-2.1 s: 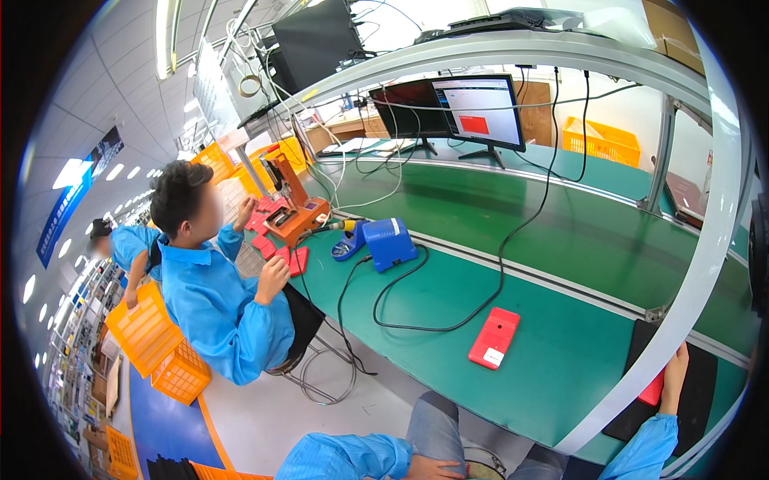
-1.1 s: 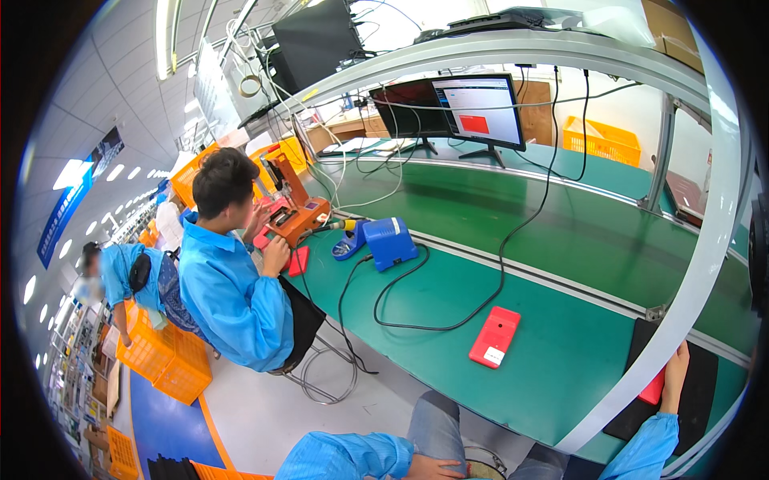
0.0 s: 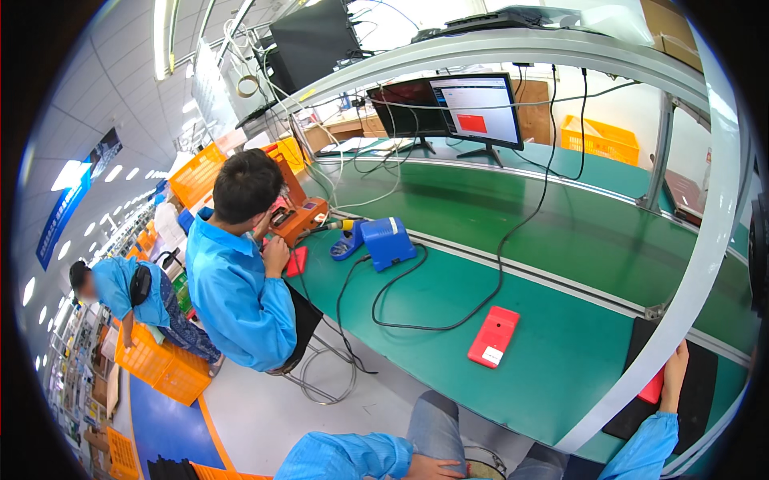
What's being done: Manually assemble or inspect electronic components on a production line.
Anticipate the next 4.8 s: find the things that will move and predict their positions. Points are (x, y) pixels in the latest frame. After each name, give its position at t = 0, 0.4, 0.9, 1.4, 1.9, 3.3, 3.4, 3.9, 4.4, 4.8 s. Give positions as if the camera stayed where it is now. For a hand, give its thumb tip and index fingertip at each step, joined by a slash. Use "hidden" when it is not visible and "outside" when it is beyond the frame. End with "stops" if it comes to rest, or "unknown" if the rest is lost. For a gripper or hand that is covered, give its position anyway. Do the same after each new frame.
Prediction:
right hand: (670, 339)/(670, 328) (670, 339)/(670, 328) (671, 339)/(670, 328) (671, 339)/(670, 328) (671, 339)/(671, 328) (685, 328)/(683, 321) (689, 329)/(687, 322) (687, 328)/(687, 321) (681, 319)/(677, 314) (676, 326)/(675, 319)

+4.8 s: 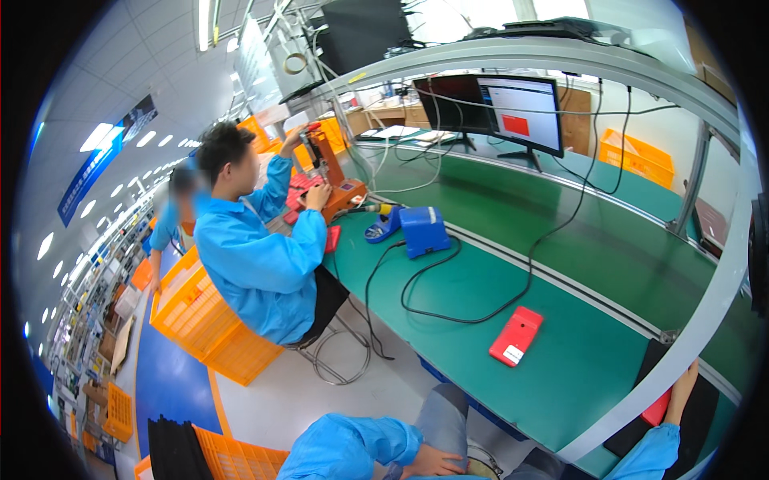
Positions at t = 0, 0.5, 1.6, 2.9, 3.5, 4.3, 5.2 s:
red handheld device: hidden hidden hidden (305, 213) (305, 213) (422, 356) (675, 412)
left hand: outside outside outside outside (482, 383)/(485, 350) (475, 395)/(479, 331) (463, 446)/(470, 429)

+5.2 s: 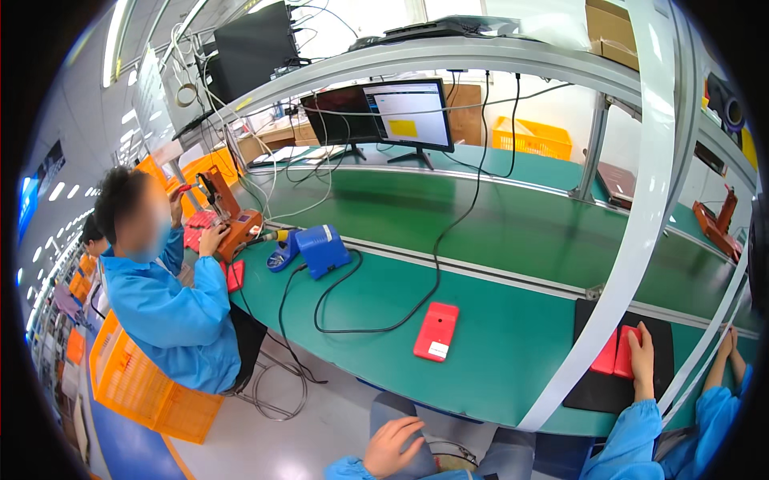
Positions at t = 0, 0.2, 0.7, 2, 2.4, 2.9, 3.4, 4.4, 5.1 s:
left hand: (425, 441)/(425, 424) (406, 425)/(398, 406) (420, 422)/(410, 406) (424, 428)/(416, 413) stops
right hand: (632, 336)/(642, 322) (647, 328)/(653, 315) (657, 339)/(654, 331) (652, 337)/(649, 328) unknown

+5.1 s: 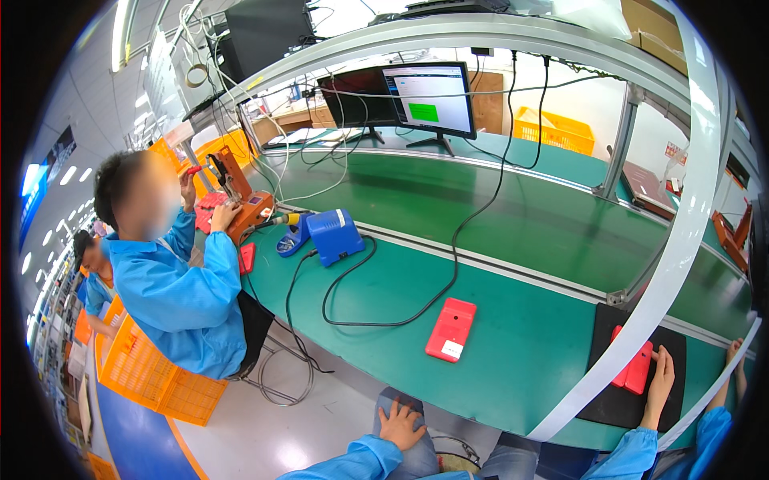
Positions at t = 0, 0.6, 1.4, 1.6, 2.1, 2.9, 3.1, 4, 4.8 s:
red handheld device: hidden hidden (360, 309) (357, 299) (405, 379) (652, 362) (661, 372) stops
right hand: (664, 354)/(662, 347) (666, 355)/(664, 346) (678, 419)/(686, 402) outside/(605, 453) outside/(496, 446) (658, 365)/(668, 355) (666, 373)/(672, 365) (670, 367)/(674, 359) (670, 367)/(672, 358)

